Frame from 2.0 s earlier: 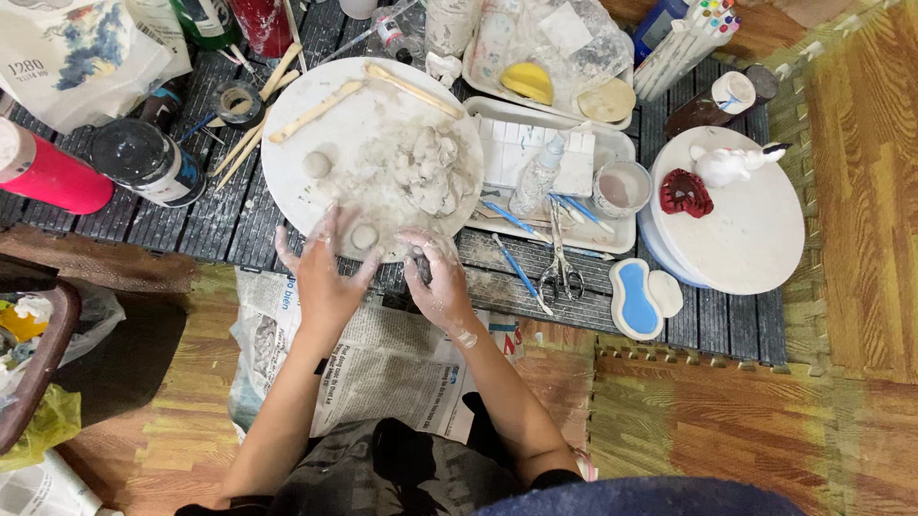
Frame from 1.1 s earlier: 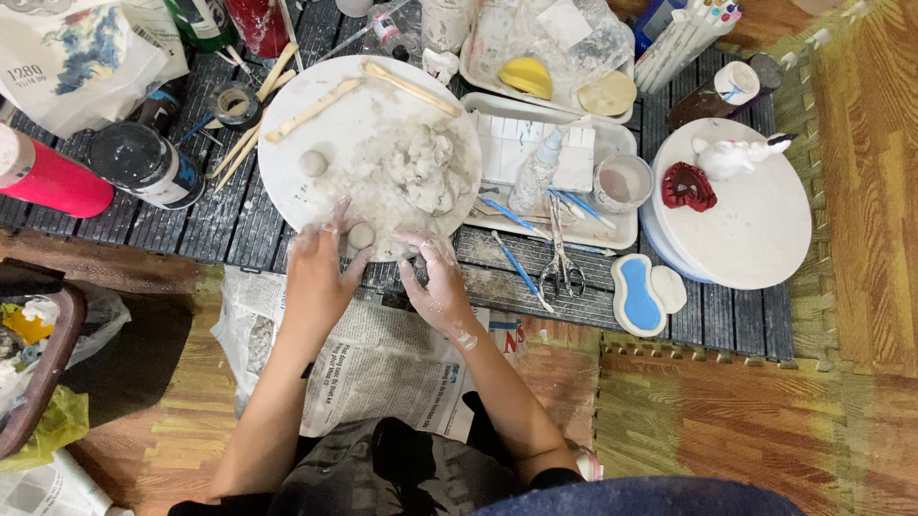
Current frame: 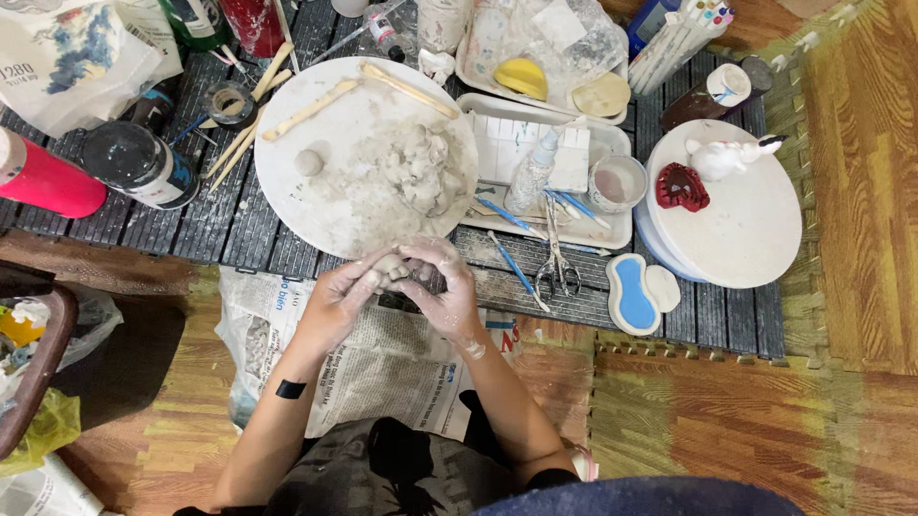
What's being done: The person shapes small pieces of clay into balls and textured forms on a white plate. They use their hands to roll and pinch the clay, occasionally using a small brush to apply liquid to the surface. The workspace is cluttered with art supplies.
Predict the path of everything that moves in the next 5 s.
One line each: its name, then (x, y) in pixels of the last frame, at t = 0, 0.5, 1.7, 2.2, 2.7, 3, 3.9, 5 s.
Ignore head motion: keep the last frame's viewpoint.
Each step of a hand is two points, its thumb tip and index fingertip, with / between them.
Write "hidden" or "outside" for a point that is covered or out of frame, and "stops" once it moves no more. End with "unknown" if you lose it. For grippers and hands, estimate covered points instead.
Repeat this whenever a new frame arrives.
small grey clay figure with a round top: (390, 267) (395, 276) (400, 289) (410, 299) (409, 296) (410, 296) (412, 306) (420, 292)
left hand: (377, 278)/(389, 252) (395, 295)/(389, 258) (399, 309)/(393, 274) (410, 313)/(406, 279) (412, 311)/(401, 281) (422, 318)/(405, 278) (415, 330)/(404, 295) (396, 319)/(406, 285)
right hand: (397, 284)/(408, 252) (405, 293)/(421, 248) (427, 307)/(419, 277) (418, 310)/(412, 282) (420, 305)/(416, 269) (432, 297)/(418, 274) (428, 311)/(413, 290) (417, 317)/(427, 285)

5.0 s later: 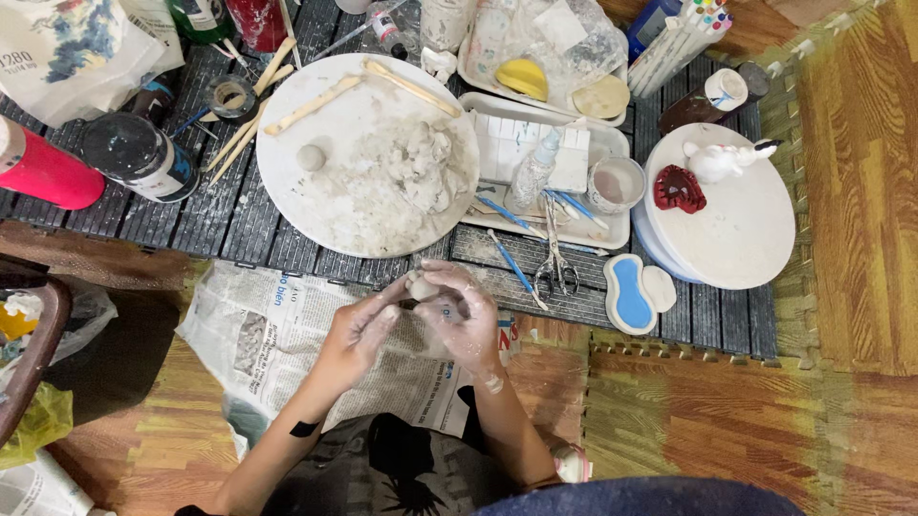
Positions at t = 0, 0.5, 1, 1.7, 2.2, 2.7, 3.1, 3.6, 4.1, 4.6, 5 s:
small grey clay figure with a round top: (420, 285) (428, 282) (431, 281) (432, 283) (437, 292) (440, 298) (434, 307) (425, 303) stops
left hand: (396, 312)/(406, 278) (398, 311)/(414, 270) (402, 324)/(417, 267) (417, 339)/(415, 276) (421, 332)/(412, 289) (434, 336)/(426, 290) (432, 325)/(426, 294) (435, 322)/(426, 290) (434, 338)/(416, 281) (425, 343)/(417, 312) (417, 326)/(401, 273)
right hand: (417, 311)/(428, 279) (429, 300)/(437, 275) (428, 304)/(438, 272) (440, 298)/(446, 261) (460, 294)/(435, 266) (465, 294)/(438, 275) (461, 300)/(442, 311) (449, 303)/(423, 278) (443, 309)/(428, 280) (437, 305)/(429, 280) (426, 315)/(432, 281)

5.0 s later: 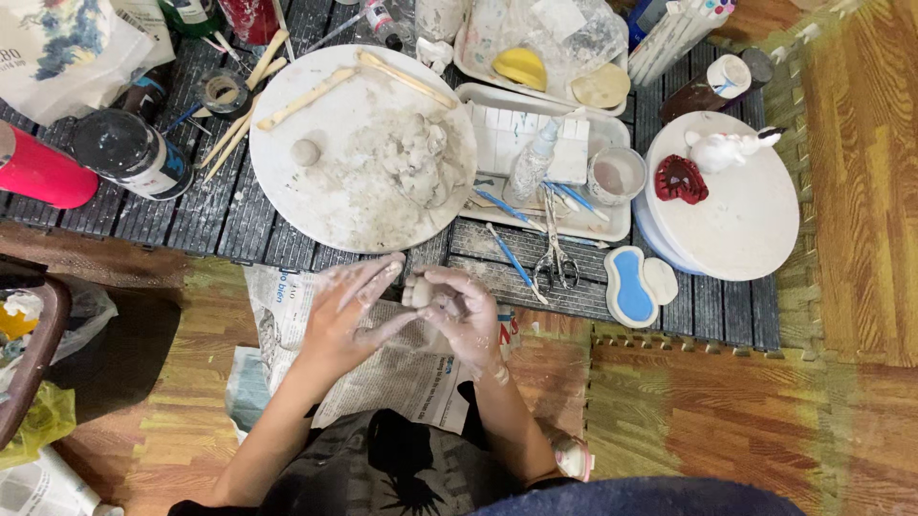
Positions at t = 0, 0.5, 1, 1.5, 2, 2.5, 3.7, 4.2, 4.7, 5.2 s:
small grey clay figure with a round top: (417, 292) (412, 292) (406, 290) (404, 292) (404, 295) (403, 300) (388, 313) stops
left hand: (414, 321)/(396, 268) (413, 308)/(401, 281) (409, 305)/(395, 270) (414, 310)/(407, 278) (422, 304)/(405, 275) (422, 321)/(407, 282) (430, 324)/(436, 285) (427, 312)/(415, 321) (439, 326)/(436, 305) (435, 341)/(426, 302)
right hand: (423, 309)/(429, 275) (418, 311)/(421, 273) (413, 316)/(420, 269) (409, 318)/(418, 274) (416, 316)/(430, 270) (423, 302)/(412, 276) (416, 315)/(397, 289) (408, 312)/(392, 289) (433, 330)/(411, 303) (413, 316)/(394, 294)

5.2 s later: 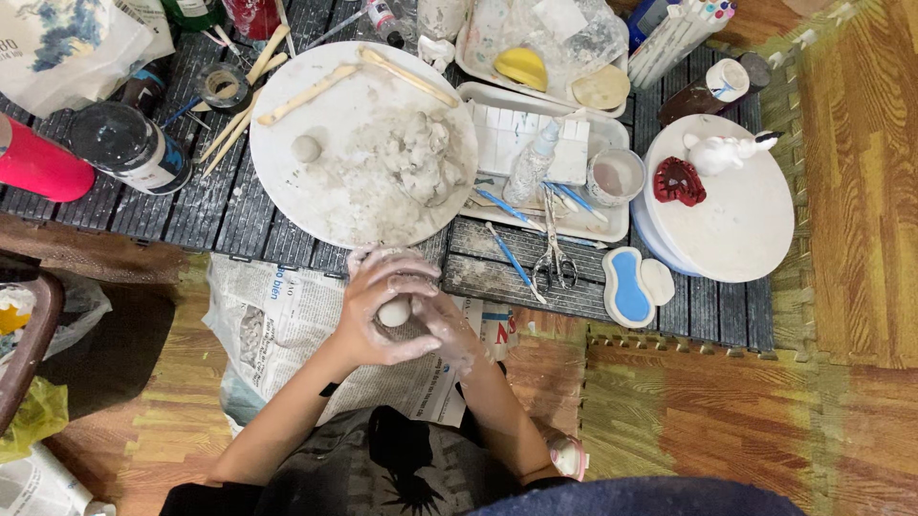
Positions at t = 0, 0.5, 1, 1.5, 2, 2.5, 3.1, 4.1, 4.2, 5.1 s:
small grey clay figure with a round top: (393, 311) (399, 320) (395, 308) (397, 302) (408, 281) (399, 257) (399, 260) (361, 206) (364, 205) (356, 199)
left hand: (436, 338)/(428, 299) (438, 332)/(435, 309) (439, 328)/(430, 295) (417, 323)/(420, 283) (421, 302)/(407, 253) (400, 278)/(382, 236) (402, 275)/(372, 239) (366, 225)/(348, 176) (368, 223)/(355, 190) (372, 214)/(361, 188)
right hand: (413, 314)/(394, 291) (412, 319)/(399, 295) (421, 297)/(397, 290) (417, 290)/(393, 296) (437, 274)/(406, 287) (402, 282)/(412, 242) (394, 274)/(402, 237) (386, 214)/(376, 191) (389, 213)/(378, 192) (400, 213)/(392, 192)

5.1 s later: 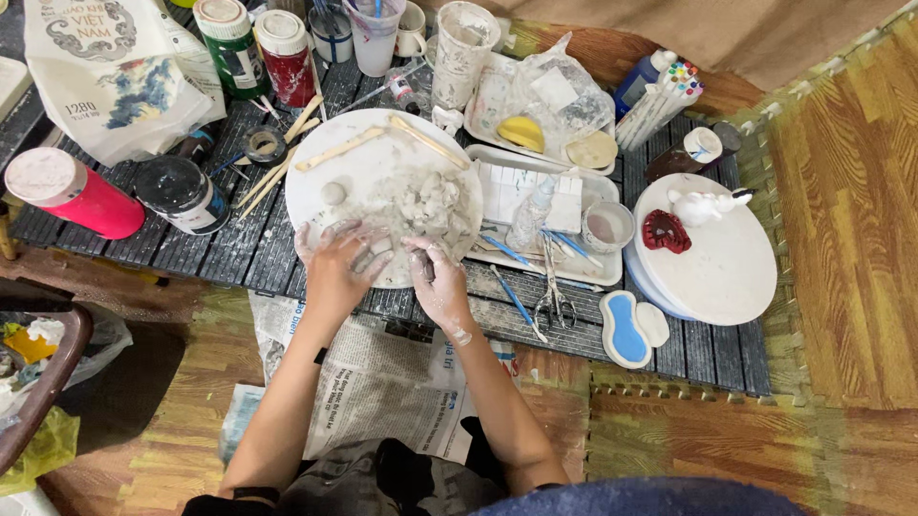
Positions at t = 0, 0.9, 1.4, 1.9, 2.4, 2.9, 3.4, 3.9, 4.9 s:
left hand: (390, 259)/(381, 236) (394, 264)/(390, 240) (397, 262)/(381, 222) (413, 235)/(395, 188) (439, 238)/(431, 196) (438, 293)/(440, 275) (411, 278)/(398, 268) (381, 265)/(372, 238) (395, 272)/(357, 229)
right hand: (414, 258)/(408, 240) (415, 257)/(410, 244) (420, 260)/(414, 245) (447, 203)/(454, 188) (461, 237)/(461, 225) (456, 284)/(457, 276) (470, 286)/(468, 278) (485, 283)/(477, 281) (481, 279)/(471, 272)

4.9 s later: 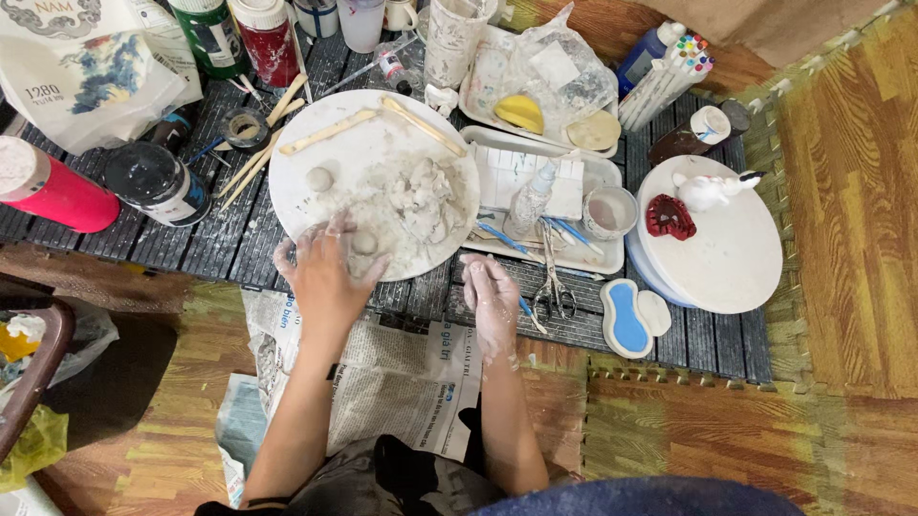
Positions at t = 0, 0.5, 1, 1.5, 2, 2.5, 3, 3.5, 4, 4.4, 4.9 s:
small grey clay figure with a round top: (363, 242) (369, 242) (375, 243) (382, 246) (376, 244) (376, 244) (376, 244) (376, 244) (376, 244) (374, 242) (364, 243)
left hand: (385, 261)/(343, 217) (388, 246)/(367, 224) (396, 267)/(370, 219) (394, 257)/(380, 227) (391, 264)/(350, 208) (385, 189)/(374, 133) (385, 187)/(356, 143) (389, 241)/(377, 219) (388, 264)/(375, 221) (385, 258)/(370, 220) (379, 257)/(351, 214)
right hand: (475, 267)/(464, 260) (448, 275)/(441, 264) (451, 273)/(448, 280) (434, 274)/(425, 270) (427, 277)/(419, 272) stops

